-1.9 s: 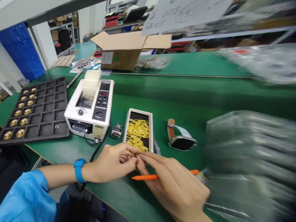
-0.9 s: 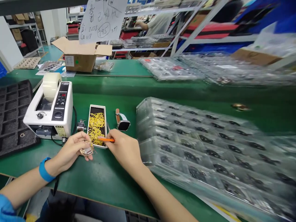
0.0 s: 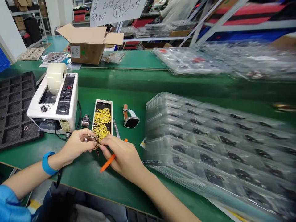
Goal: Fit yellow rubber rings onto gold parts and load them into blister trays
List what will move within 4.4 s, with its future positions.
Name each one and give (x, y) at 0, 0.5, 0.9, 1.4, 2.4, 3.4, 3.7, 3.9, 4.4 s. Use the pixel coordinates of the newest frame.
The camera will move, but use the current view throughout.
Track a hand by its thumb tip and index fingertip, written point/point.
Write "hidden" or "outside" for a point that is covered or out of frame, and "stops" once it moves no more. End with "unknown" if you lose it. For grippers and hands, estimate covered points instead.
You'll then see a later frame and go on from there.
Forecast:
orange plastic stick: (114, 157) (113, 158) (117, 155) (115, 148) (130, 142) (127, 138) (127, 138) (131, 135) (118, 145)
gold watch case: (92, 142) (93, 145) (95, 140) (97, 137) (101, 138) (106, 137) (105, 138) (105, 133) (100, 150)
left hand: (99, 145)/(96, 141) (99, 147)/(96, 142) (102, 138)/(97, 144) (96, 136)/(99, 141) (49, 128)/(51, 131) (102, 137)/(97, 144) (101, 137)/(96, 143) (97, 131)/(91, 130) (112, 163)/(116, 142)
right hand: (101, 145)/(99, 149) (100, 146)/(102, 155) (103, 143)/(104, 152) (102, 139)/(106, 149) (107, 141)/(107, 144) (113, 136)/(114, 144) (112, 137)/(111, 144) (113, 135)/(111, 139) (105, 147)/(101, 149)

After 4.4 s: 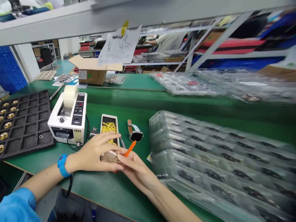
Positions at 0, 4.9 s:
gold watch case: (110, 158) (138, 114)
left hand: (122, 170)/(124, 152) outside

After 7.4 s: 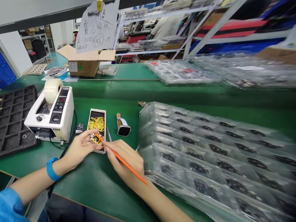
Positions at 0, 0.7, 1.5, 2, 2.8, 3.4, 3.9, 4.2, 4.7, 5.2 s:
orange plastic stick: (120, 158) (127, 159) (110, 153) (108, 149) (266, 147) (130, 148) (116, 141) (116, 142) (110, 144) (113, 159)
gold watch case: (96, 141) (92, 144) (97, 149) (85, 131) (85, 132) (92, 140) (96, 142) (97, 143) (94, 141) (90, 140)
round black watch dial: hidden hidden hidden hidden (212, 143) (112, 140) (97, 142) (97, 143) (94, 140) (91, 140)
left hand: (100, 146)/(100, 131) (100, 146)/(98, 139) (98, 155)/(107, 139) (89, 135)/(88, 122) (89, 137)/(89, 125) (94, 144)/(97, 129) (98, 147)/(102, 131) (99, 149)/(104, 135) (99, 143)/(99, 136) (92, 141)/(92, 142)
right hand: (106, 148)/(99, 144) (119, 148)/(107, 139) (103, 144)/(99, 145) (106, 145)/(102, 146) (238, 130)/(240, 136) (120, 140)/(111, 142) (99, 142)/(101, 146) (101, 141)/(101, 146) (100, 140)/(101, 141) (100, 148)/(98, 146)

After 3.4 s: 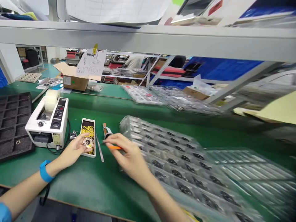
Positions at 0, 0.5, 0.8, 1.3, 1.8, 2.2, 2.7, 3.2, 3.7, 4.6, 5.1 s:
orange plastic stick: (117, 148) (107, 143) (107, 145) (102, 147) (106, 158) (106, 158) (106, 160) (106, 158) (113, 156) (102, 163) (105, 157)
gold watch case: (88, 144) (92, 145) (92, 146) (89, 144) (86, 144) (90, 149) (89, 150) stops
round black watch dial: (105, 142) (92, 145) (91, 146) (89, 144) (87, 143) hidden hidden hidden hidden hidden hidden
left hand: (90, 146)/(92, 134) (93, 149)/(95, 136) (94, 151)/(97, 139) (94, 145)/(93, 141) (88, 144)/(87, 145) (96, 149)/(91, 146) (91, 152)/(95, 147) (90, 152)/(95, 147) (93, 147)/(87, 145) (92, 152)/(89, 149) (92, 152)/(90, 150)
right hand: (110, 143)/(104, 144) (94, 144)/(95, 148) (95, 144)/(95, 148) (94, 144)/(95, 145) (95, 149)/(94, 148) (95, 147)/(91, 144) (95, 151)/(92, 149) (95, 149)/(93, 149) (100, 146)/(99, 144) (93, 151)/(93, 157) (93, 149)/(98, 162)

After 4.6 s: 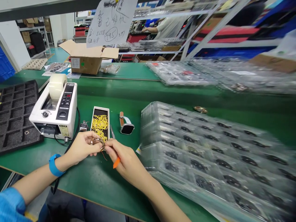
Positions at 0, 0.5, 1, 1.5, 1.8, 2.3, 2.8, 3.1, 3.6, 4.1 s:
orange plastic stick: (117, 162) (122, 155) (123, 151) (119, 152) (125, 154) (125, 151) (125, 148) stops
gold watch case: (99, 144) (98, 144) (100, 142) (105, 146) (103, 142) (103, 147) (109, 145) (107, 144) stops
left hand: (104, 147)/(100, 143) (105, 147)/(101, 144) (106, 145)/(102, 145) (100, 148)/(109, 144) (47, 138)/(55, 139) (59, 127)/(60, 132) (104, 141)/(99, 149) (102, 140)/(98, 148) (102, 142)/(99, 150) (101, 142)/(97, 148)
right hand: (106, 146)/(106, 153) (106, 144)/(111, 159) (106, 142)/(114, 159) (106, 140)/(106, 149) (105, 146)/(107, 153) (110, 145)/(106, 150) (116, 142)/(111, 148) (114, 142)/(110, 149) (113, 143)/(111, 150) (111, 142)/(109, 149)

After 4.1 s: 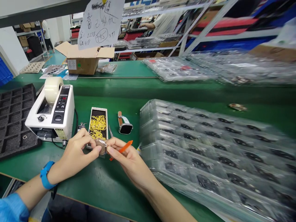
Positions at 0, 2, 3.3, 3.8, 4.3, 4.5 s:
orange plastic stick: (122, 150) (152, 118) (130, 163) (115, 163) (143, 159) (128, 168)
gold watch case: (101, 147) (110, 101) stops
gold watch case: hidden outside (97, 137) (98, 139) (95, 145) (97, 146)
left hand: (97, 145)/(94, 151) (5, 147)/(6, 152) (97, 136)/(99, 126) (99, 138)/(101, 129) (106, 147)/(101, 141) (105, 145)/(103, 140)
right hand: (107, 145)/(105, 152) (151, 100)/(135, 121) (116, 153)/(109, 152) (108, 156)/(98, 151) (135, 151)/(122, 144) (119, 153)/(108, 147)

